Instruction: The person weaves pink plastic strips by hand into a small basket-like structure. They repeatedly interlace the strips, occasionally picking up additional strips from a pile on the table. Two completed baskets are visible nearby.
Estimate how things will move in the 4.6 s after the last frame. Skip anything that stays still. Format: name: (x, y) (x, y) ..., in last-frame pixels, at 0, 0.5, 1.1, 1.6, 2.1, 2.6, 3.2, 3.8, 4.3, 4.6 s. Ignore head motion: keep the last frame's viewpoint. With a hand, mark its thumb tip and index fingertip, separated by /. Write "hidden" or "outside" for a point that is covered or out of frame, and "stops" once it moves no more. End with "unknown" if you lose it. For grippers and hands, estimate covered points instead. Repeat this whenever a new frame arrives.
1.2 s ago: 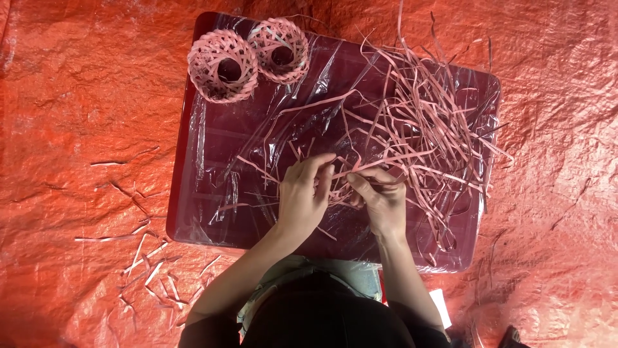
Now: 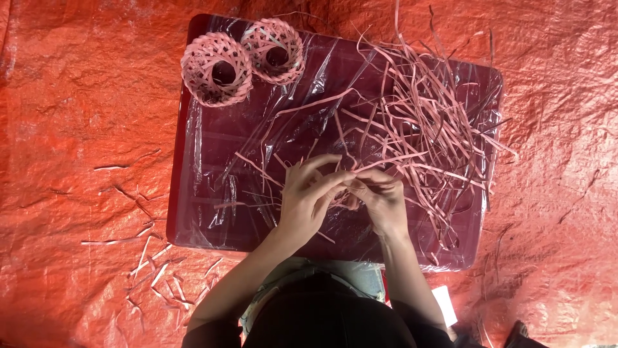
partly woven pink basket: (338, 193) (342, 192) (337, 192) (331, 197) (327, 198) (340, 190) (322, 189) (326, 195) stops
long pink plastic strip: (379, 163) (384, 164) (378, 165) (380, 175) (366, 190) (375, 183) (384, 184) (381, 190) stops
left hand: (338, 183)/(351, 173) (332, 180)/(351, 168) (330, 182)/(332, 172) (330, 197)/(330, 180) (327, 193)/(328, 187) (338, 187)/(343, 180) (317, 171)/(324, 172) (325, 176)/(332, 178) (336, 208)/(318, 178) (332, 208)/(325, 185)
right hand: (348, 183)/(347, 178) (360, 176)/(356, 169) (359, 179)/(358, 169) (360, 185)/(356, 177) (346, 197)/(348, 182) (347, 178)/(349, 169) (341, 175)/(338, 176) (332, 182)/(340, 187) (338, 177)/(352, 181) (335, 182)/(351, 184)

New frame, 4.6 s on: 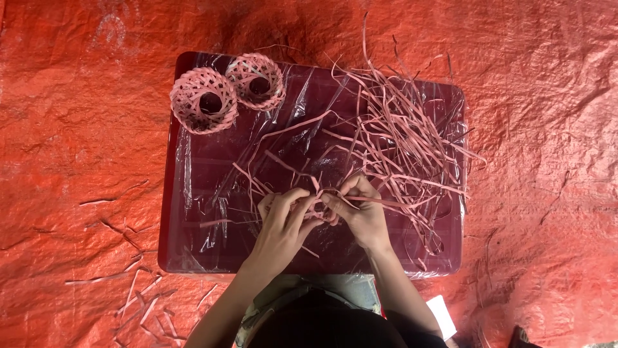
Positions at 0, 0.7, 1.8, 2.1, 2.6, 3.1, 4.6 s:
partly woven pink basket: (318, 207) (318, 196) (287, 182) (292, 186) (305, 188) (316, 188) (314, 190)
long pink plastic strip: (369, 199) (374, 202) (335, 173) (344, 173) (357, 183) (355, 179) (349, 182)
left hand: (323, 221)/(314, 199) (325, 208)/(323, 183) (304, 204)/(284, 170) (312, 200)/(301, 181) (314, 201)/(303, 180) (309, 198)/(310, 184) (309, 203)/(309, 186)
right hand: (323, 196)/(338, 197) (329, 195)/(349, 194) (302, 174)/(306, 156) (310, 181)/(314, 172) (353, 192)/(352, 182) (327, 183)/(326, 175) (326, 192)/(328, 182)

